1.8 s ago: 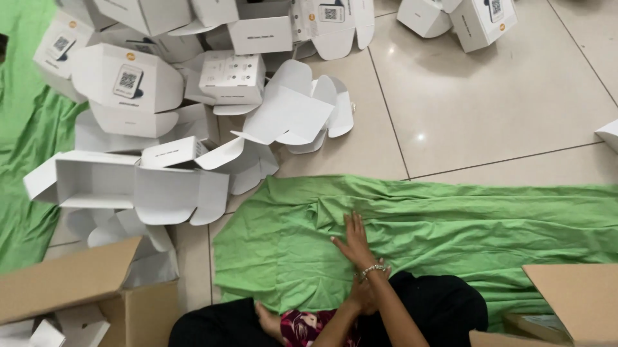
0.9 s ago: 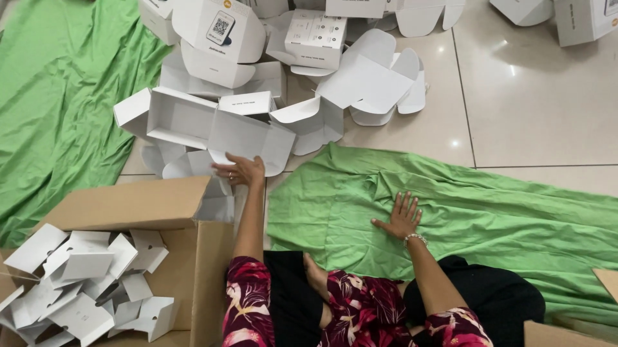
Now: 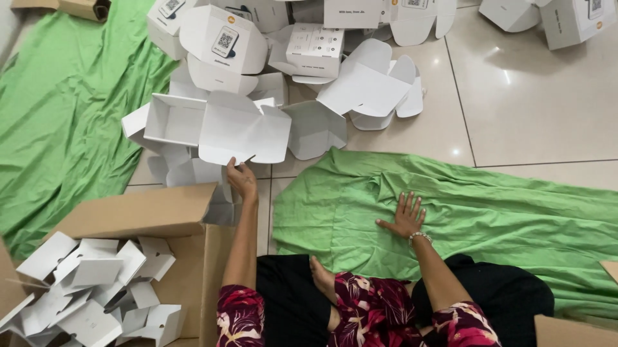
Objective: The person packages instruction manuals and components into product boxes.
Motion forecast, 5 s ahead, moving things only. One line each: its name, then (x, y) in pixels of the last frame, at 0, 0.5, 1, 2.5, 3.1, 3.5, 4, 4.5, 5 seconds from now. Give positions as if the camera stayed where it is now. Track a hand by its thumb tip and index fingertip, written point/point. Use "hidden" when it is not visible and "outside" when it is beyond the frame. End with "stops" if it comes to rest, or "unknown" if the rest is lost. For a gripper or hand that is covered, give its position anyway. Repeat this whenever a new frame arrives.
white product box with hinged lid: (214, 125) (264, 155) (327, 254) (369, 196) stops
left hand: (241, 162)/(232, 158) (201, 176)/(201, 162) (304, 186)/(311, 189) (395, 228)/(389, 207) (545, 345)/(565, 330) (539, 345)/(563, 336) outside outside outside
right hand: (375, 222)/(404, 192) (426, 202)/(420, 195) (420, 228)/(409, 209) (491, 247)/(503, 234) outside outside outside outside outside

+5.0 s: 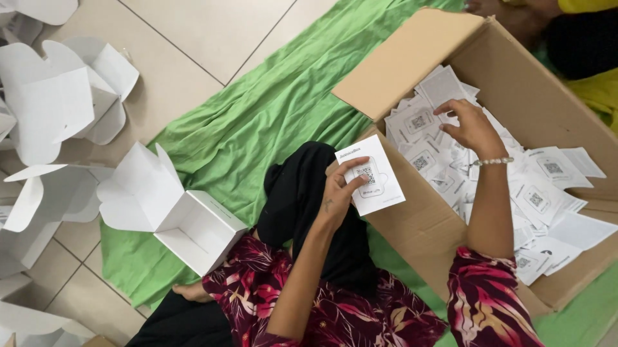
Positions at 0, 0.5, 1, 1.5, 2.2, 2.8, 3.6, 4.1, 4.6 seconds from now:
folded manual with QR code: (370, 175) (356, 185) (357, 189) (357, 188) (357, 192) (361, 189) (353, 195) (351, 199) (355, 192)
small leaflet with round Jio logo: hidden hidden hidden hidden (429, 104) (415, 119) (315, 250) (310, 257) (317, 251)
left hand: (368, 179)/(369, 161) (351, 189)/(353, 173) (351, 191)/(354, 176) (351, 191)/(355, 175) (352, 193)/(356, 177) (354, 192)/(358, 177) (327, 181)/(351, 184) (327, 186)/(348, 189) (329, 181)/(350, 183)
right hand: (437, 128)/(436, 111) (487, 145)/(486, 131) (458, 137)/(459, 126) (427, 123)/(446, 103) (436, 122)/(438, 116) (406, 137)/(434, 107) (466, 116)/(475, 103) (481, 128)/(482, 121) (358, 193)/(349, 183)

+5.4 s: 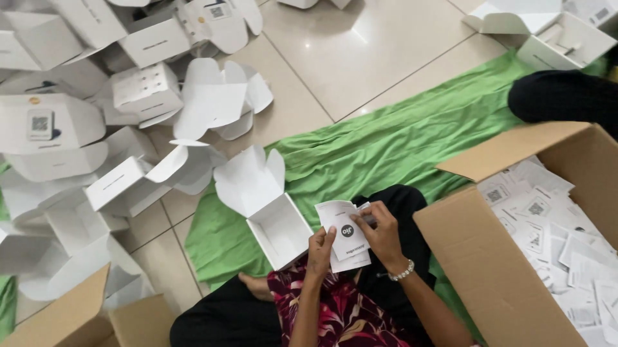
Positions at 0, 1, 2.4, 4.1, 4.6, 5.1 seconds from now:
white product box with hinged lid: (267, 210) (267, 210) (267, 210) hidden (279, 222) (266, 219)
folded manual with QR code: (351, 254) (299, 243) hidden hidden hidden hidden
small leaflet with round Jio logo: (344, 230) (288, 232) (289, 254) stops
left hand: (326, 228)/(341, 230) (279, 233)/(272, 230) outside/(315, 335) outside outside unknown
right hand: (352, 218)/(361, 216) (305, 230)/(302, 237) (316, 259)/(316, 236) unknown

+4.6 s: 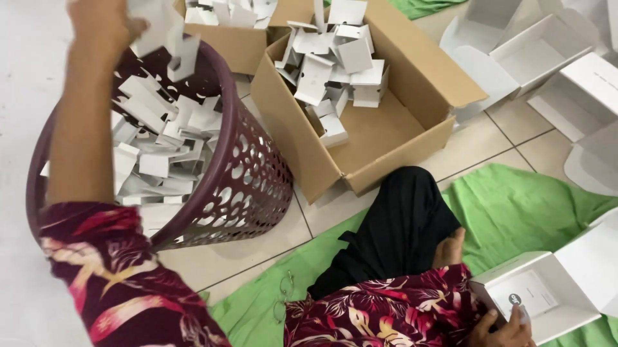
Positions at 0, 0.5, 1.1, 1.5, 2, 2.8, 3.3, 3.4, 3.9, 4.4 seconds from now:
white product box with hinged lid: (555, 284) (555, 267) (554, 269) (566, 282) (557, 290) (569, 290) (607, 292) stops
white folded cardboard divider: (166, 34) (342, 151) (536, 281) (553, 292) (537, 294) (542, 294) (560, 292) stops
white cardboard insert with finger holes: hidden hidden hidden hidden (305, 86) (313, 76) (516, 267) (529, 275) (520, 284) (538, 286)
right hand: (493, 314)/(512, 314) (500, 310)/(524, 310) (529, 344)/outside (521, 312)/(536, 306) (517, 331)/(516, 323) (523, 329)/(518, 325) (473, 307)/(518, 313) (480, 309)/(533, 319) (508, 321)/(517, 313) (515, 321)/(525, 326)

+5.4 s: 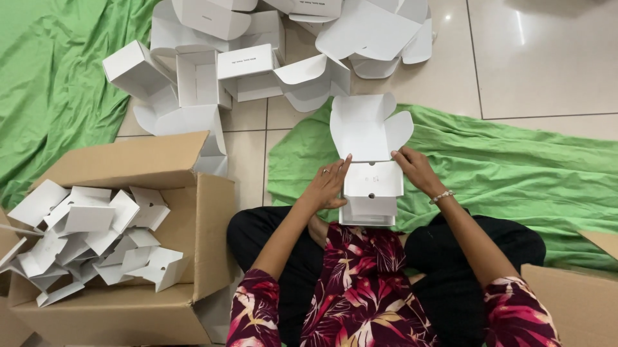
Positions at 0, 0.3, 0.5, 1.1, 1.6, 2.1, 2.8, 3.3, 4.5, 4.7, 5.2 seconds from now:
white product box with hinged lid: (369, 164) (366, 162) (363, 162) (364, 166) (365, 166) (365, 160) (363, 158) (365, 156) (370, 186) (370, 186) (365, 202)
white cardboard insert with finger holes: (372, 188) (366, 189) (362, 188) (366, 191) (365, 189) (365, 181) (360, 179) (362, 177) hidden hidden hidden
left hand: (344, 203)/(348, 157) (345, 201)/(347, 161) (339, 200)/(340, 166) (341, 201)/(337, 165) (343, 199)/(338, 165) (339, 191)/(338, 175) (351, 183)/(333, 170) (340, 131)/(334, 129) (313, 171)/(313, 169) (328, 154)/(322, 151) (349, 190)/(340, 180)
right hand: (394, 154)/(398, 163) (375, 158)/(384, 166) (370, 156)/(381, 164) (377, 169)/(386, 168) (377, 177)/(379, 163) (381, 192)/(381, 160) (377, 168)/(384, 159) (396, 128)/(404, 123) (418, 173)/(417, 169) (415, 150)/(418, 146) (377, 199)/(388, 190)

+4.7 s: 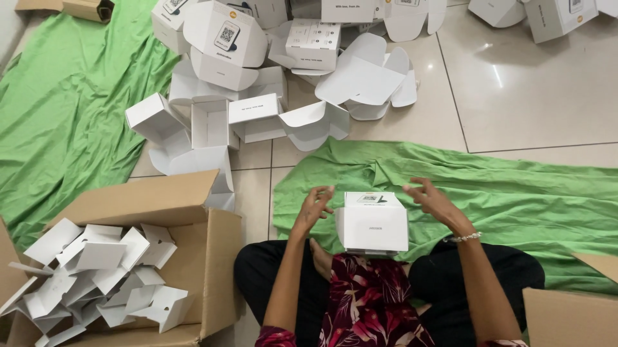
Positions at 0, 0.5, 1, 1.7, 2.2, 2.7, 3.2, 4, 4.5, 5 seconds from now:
white product box with hinged lid: (374, 224) (370, 238) (376, 222) (500, 175) hidden hidden hidden hidden hidden hidden
white product box with hinged lid: (285, 120) (285, 120) (285, 120) (285, 120) (285, 120) (285, 120) (285, 120) (278, 121) (308, 85) (375, 176)
left hand: (331, 193)/(326, 190) (353, 227)/(345, 218) (360, 232)/(345, 216) (423, 235)/(422, 211) (431, 242)/(431, 215) (425, 252)/(425, 230) (402, 242)/(405, 227) (289, 139)/(282, 114) (282, 108)/(279, 99) (342, 162)/(341, 166)
right hand: (412, 186)/(416, 182) (381, 235)/(392, 226) (395, 228)/(402, 215) (512, 194)/(515, 192) outside (418, 190)/(415, 188) (437, 205)/(415, 200) (369, 224)/(378, 207) (368, 223)/(377, 206) (461, 211)/(443, 206)

